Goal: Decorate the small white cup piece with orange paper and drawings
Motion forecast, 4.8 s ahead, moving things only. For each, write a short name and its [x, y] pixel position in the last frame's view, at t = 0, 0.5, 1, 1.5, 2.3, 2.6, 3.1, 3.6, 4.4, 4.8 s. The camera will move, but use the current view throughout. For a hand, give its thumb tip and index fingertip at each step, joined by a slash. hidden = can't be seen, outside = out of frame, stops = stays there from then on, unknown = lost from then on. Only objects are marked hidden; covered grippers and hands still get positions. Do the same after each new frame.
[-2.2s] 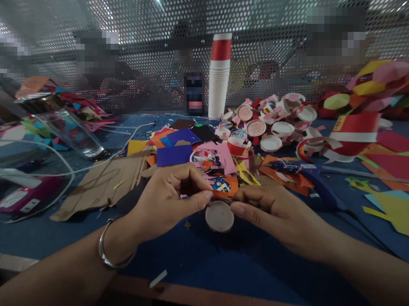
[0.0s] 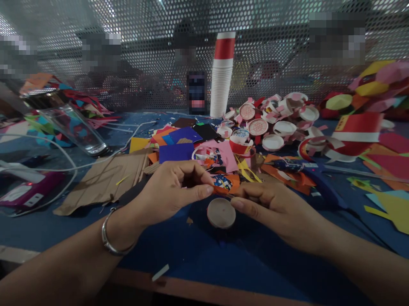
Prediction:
small stack of orange paper strips: [222, 192] [220, 189] [220, 191] [217, 185] [220, 186] [214, 176] [220, 184] [219, 178] [228, 193] [246, 207]
left hand: [217, 189]/[210, 187] [213, 185]/[207, 184] [217, 189]/[210, 188] [214, 184]/[207, 182] [216, 185]/[209, 183] [212, 177]/[207, 170] [218, 185]/[212, 180] [216, 180]/[209, 179] [228, 195]/[222, 190] [233, 237]/[224, 199]
right hand: [228, 197]/[248, 217] [230, 195]/[242, 213] [229, 199]/[245, 216] [234, 194]/[253, 212] [230, 196]/[247, 215] [243, 183]/[256, 191] [255, 187]/[261, 184] [254, 189]/[260, 181] [236, 194]/[238, 202] [253, 205]/[258, 214]

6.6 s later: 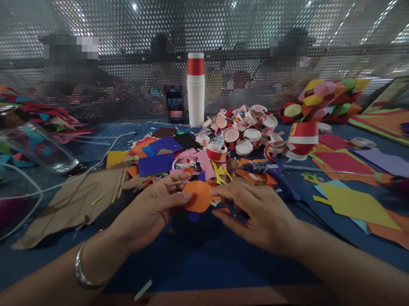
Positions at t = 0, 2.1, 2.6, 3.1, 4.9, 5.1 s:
white cup piece with orange paper face: [197, 196] [195, 184] [199, 192] [200, 193] [203, 198] [203, 198]
blue hot glue gun: [279, 178] [316, 173] [301, 170] hidden [272, 188] [273, 188]
left hand: [196, 191]/[192, 173] [192, 183]/[191, 177] [197, 190]/[195, 181] [199, 193]/[195, 179] [205, 198]/[201, 188] [206, 198]/[200, 188]
right hand: [219, 209]/[214, 196] [296, 172]/[308, 179] [284, 172]/[312, 185] unknown

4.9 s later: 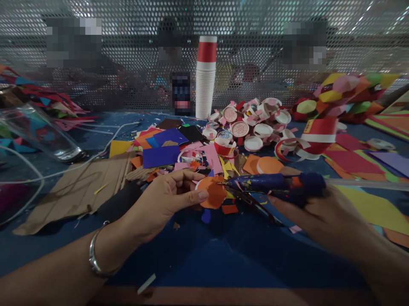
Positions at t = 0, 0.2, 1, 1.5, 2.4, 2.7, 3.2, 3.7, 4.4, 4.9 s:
white cup piece with orange paper face: [210, 193] [210, 193] [207, 190] [206, 184] [206, 185] [206, 185] [206, 185] [206, 186] [201, 175] [202, 174]
blue hot glue gun: [285, 186] [285, 186] [306, 195] [289, 200] [285, 201] [286, 202] [285, 202] [292, 196] [288, 170] [290, 182]
left hand: [214, 192]/[208, 183] [214, 193]/[207, 182] [211, 192]/[202, 178] [209, 189]/[199, 175] [211, 191]/[200, 173] [210, 190]/[200, 172] [210, 189]/[200, 173] [212, 192]/[201, 173] [200, 177]/[194, 169] [202, 176]/[194, 168]
right hand: [274, 196]/[275, 204] [272, 196]/[275, 207] [279, 195]/[288, 208] [269, 201]/[282, 214] [271, 203]/[279, 217] [272, 200]/[279, 215] [272, 202]/[280, 217] [275, 198]/[288, 215] [287, 173]/[302, 184] [234, 210]/[230, 207]

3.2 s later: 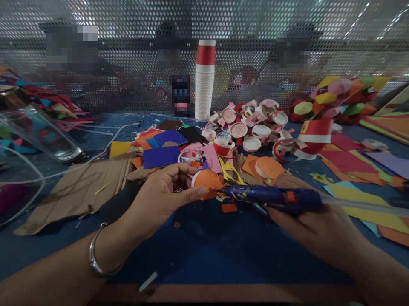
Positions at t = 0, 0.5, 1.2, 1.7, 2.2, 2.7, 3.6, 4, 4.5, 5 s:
white cup piece with orange paper face: [206, 184] [206, 185] [201, 174] [202, 174] [203, 177] [205, 178] [212, 185] [214, 189] [215, 192] [218, 193]
blue hot glue gun: [282, 198] [287, 192] [285, 169] [294, 181] stops
left hand: [210, 188]/[200, 172] [212, 191]/[201, 173] [200, 176]/[194, 169] [202, 175]/[194, 168] [202, 178]/[196, 170] [206, 178]/[200, 172] [214, 187]/[207, 176] [216, 192]/[210, 179] [219, 195]/[211, 181] [223, 199]/[212, 185]
right hand: [270, 200]/[278, 214] [273, 196]/[285, 213] [285, 172]/[299, 183] [234, 209]/[230, 206] [234, 208]/[234, 213] [234, 209]/[237, 218] [233, 193]/[237, 195] [229, 195]/[233, 196] [230, 198]/[231, 200] [225, 198]/[237, 194]

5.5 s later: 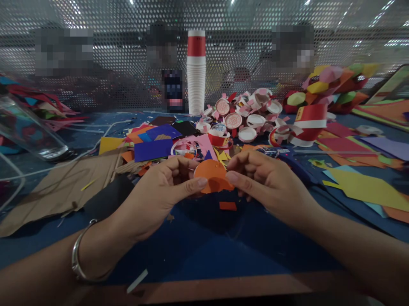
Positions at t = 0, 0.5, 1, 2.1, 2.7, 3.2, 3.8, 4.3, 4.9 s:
white cup piece with orange paper face: [210, 176] [204, 169] [194, 158] [196, 160] [197, 161] [197, 162] [198, 162] [198, 162] [207, 192]
small orange paper strip: [223, 184] [220, 178] [209, 165] [211, 168] [211, 169] [211, 170] [212, 171] [211, 171] [213, 211]
left hand: [212, 179]/[202, 169] [207, 171]/[199, 163] [195, 159]/[189, 155] [194, 162]/[190, 156] [196, 164]/[188, 160] [195, 165]/[190, 159] [196, 165]/[191, 159] [195, 163]/[191, 160] [210, 181]/[210, 178]
right hand: [221, 179]/[228, 171] [226, 175]/[231, 171] [229, 208]/[227, 209] [232, 207]/[229, 213] [232, 204]/[231, 211] [229, 214]/[231, 220] [229, 205]/[231, 212] [230, 197]/[224, 200] [229, 192]/[230, 179]

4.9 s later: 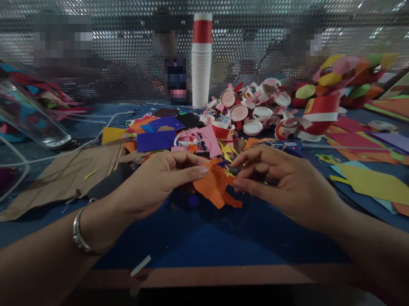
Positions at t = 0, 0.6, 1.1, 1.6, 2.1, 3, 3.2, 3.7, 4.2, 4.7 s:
white cup piece with orange paper face: [210, 181] [215, 190] [217, 195] [212, 174] [210, 165] [202, 157] [208, 161] [210, 173] [216, 187] [222, 167]
small orange paper strip: [217, 200] [222, 210] [222, 217] [224, 193] [219, 176] [217, 169] [222, 171] [219, 192] [218, 208] [216, 188]
small orange paper strip: [230, 180] [231, 189] [230, 193] [230, 170] [223, 157] [216, 147] [225, 152] [230, 172] [232, 193] [238, 182]
left hand: [214, 169]/[214, 168] [219, 180]/[216, 174] [225, 184]/[223, 182] [215, 169]/[212, 165] [212, 159]/[209, 157] [202, 155]/[194, 145] [211, 161]/[203, 150] [211, 161]/[208, 154] [221, 172]/[216, 156] [219, 180]/[217, 172]
right hand: [234, 182]/[234, 169] [232, 185]/[229, 170] [229, 188]/[225, 171] [238, 174]/[241, 155] [233, 187]/[229, 183] [234, 184]/[234, 187] [231, 181]/[232, 171] [233, 170]/[235, 172] [221, 185]/[228, 190] [227, 173]/[230, 176]

